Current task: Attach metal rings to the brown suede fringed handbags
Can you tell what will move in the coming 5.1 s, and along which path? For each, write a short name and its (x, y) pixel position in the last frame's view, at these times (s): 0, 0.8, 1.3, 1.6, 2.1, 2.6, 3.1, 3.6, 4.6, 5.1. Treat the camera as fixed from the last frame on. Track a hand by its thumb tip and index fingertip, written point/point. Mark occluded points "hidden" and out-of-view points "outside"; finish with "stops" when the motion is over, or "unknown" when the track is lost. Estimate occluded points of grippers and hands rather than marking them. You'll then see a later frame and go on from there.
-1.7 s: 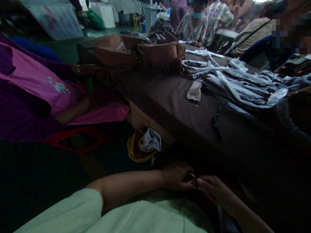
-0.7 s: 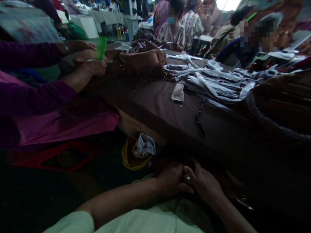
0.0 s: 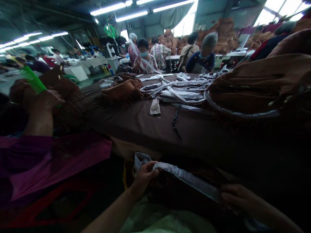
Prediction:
brown suede fringed handbag: (182, 191) (209, 202) (201, 195) (202, 197) (209, 203) (206, 204) (205, 203) (203, 198) (201, 194) (198, 195)
plastic-wrapped bag strap: (185, 177) (180, 152) (169, 149) (171, 150) (177, 156) (177, 153) (178, 154) (180, 152) (178, 150) (174, 149)
left hand: (158, 169)/(159, 164) (244, 192)/(238, 172) (224, 164)/(212, 166) (227, 177)/(220, 172) (253, 197)/(235, 181) (227, 191)/(230, 189) (235, 195)/(220, 188) (233, 187)/(219, 181) (233, 173)/(217, 172) (223, 172)/(214, 172)
right hand: (219, 192)/(223, 203) (259, 195)/(237, 168) (243, 192)/(238, 181) (233, 191)/(230, 182) (245, 198)/(240, 184) (243, 198)/(241, 187) (230, 190)/(232, 182) (214, 183)/(215, 170) (216, 179)/(217, 171) (212, 177)/(212, 170)

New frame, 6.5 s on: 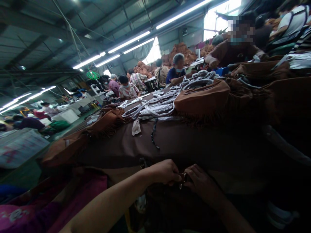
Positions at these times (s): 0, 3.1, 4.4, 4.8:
brown suede fringed handbag: (173, 206) (129, 112) stops
brown suede fringed handbag: (107, 122) hidden (144, 183) (157, 186)

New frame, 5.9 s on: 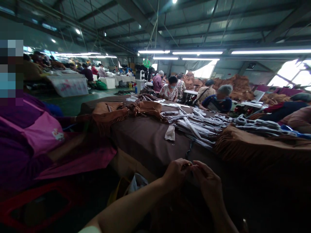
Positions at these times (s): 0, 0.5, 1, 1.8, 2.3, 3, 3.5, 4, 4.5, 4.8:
brown suede fringed handbag: (182, 207) (183, 207) (185, 212) (187, 218) outside outside outside outside outside outside
left hand: (194, 168)/(194, 168) (197, 172)/(197, 170) (197, 177)/(198, 176) (201, 186)/(196, 177) (209, 181)/(211, 179) outside outside outside outside outside
right hand: (194, 167)/(193, 163) (195, 166)/(195, 168) (197, 173)/(197, 178) (219, 181)/(219, 184) (262, 228)/(257, 223) outside outside outside outside outside/(246, 232)

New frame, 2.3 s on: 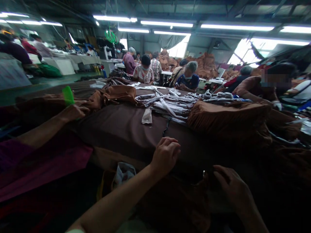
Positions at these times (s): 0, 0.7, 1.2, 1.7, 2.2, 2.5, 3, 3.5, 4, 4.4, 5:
brown suede fringed handbag: (180, 201) (176, 205) (178, 209) (178, 206) (180, 207) (181, 207) (183, 209) (169, 194) (158, 186) (155, 185) (160, 189)
left hand: (180, 152)/(182, 149) (200, 196)/(199, 187) (195, 198)/(198, 194) (204, 198)/(199, 187) (204, 181)/(201, 183) (207, 187)/(207, 190) (207, 190)/(201, 196) (202, 190)/(199, 177) (162, 153)/(163, 144) (164, 160)/(161, 148) (168, 173)/(165, 164)
right hand: (216, 172)/(214, 170) (209, 199)/(210, 187) (212, 205)/(214, 193) (211, 197)/(212, 186) (207, 194)/(207, 183) (207, 187)/(206, 179) (206, 185)/(204, 188) (205, 183)/(202, 176) (176, 158)/(174, 153) (162, 156)/(163, 149) (164, 162)/(163, 155)

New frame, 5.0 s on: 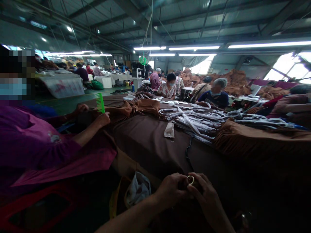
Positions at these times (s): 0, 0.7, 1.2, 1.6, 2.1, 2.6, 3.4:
left hand: (195, 198)/(190, 186) (196, 203)/(193, 192) (196, 207)/(194, 196) (197, 206)/(192, 196) (196, 206)/(192, 196) (198, 207)/(193, 197) (197, 201)/(197, 182)
right hand: (190, 183)/(188, 175) (191, 184)/(188, 179) (191, 185)/(188, 183) (191, 185)/(188, 182) (191, 186)/(189, 181) (191, 187)/(190, 181) (196, 186)/(196, 187)

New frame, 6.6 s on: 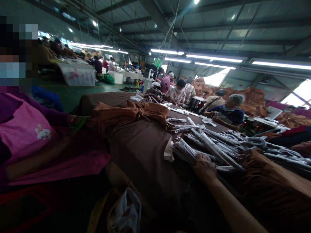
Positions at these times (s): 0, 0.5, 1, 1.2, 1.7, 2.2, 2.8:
bundle of plastic-wrapped straps: (194, 157) (191, 157) (195, 164) stops
plastic-wrapped bag strap: hidden hidden (197, 191) (196, 194) (207, 201) outside outside
right hand: (192, 163)/(198, 156) (195, 161)/(190, 156) (212, 203)/(199, 195) (203, 196)/(198, 189) (178, 182)/(180, 183) (211, 197)/(213, 204) outside

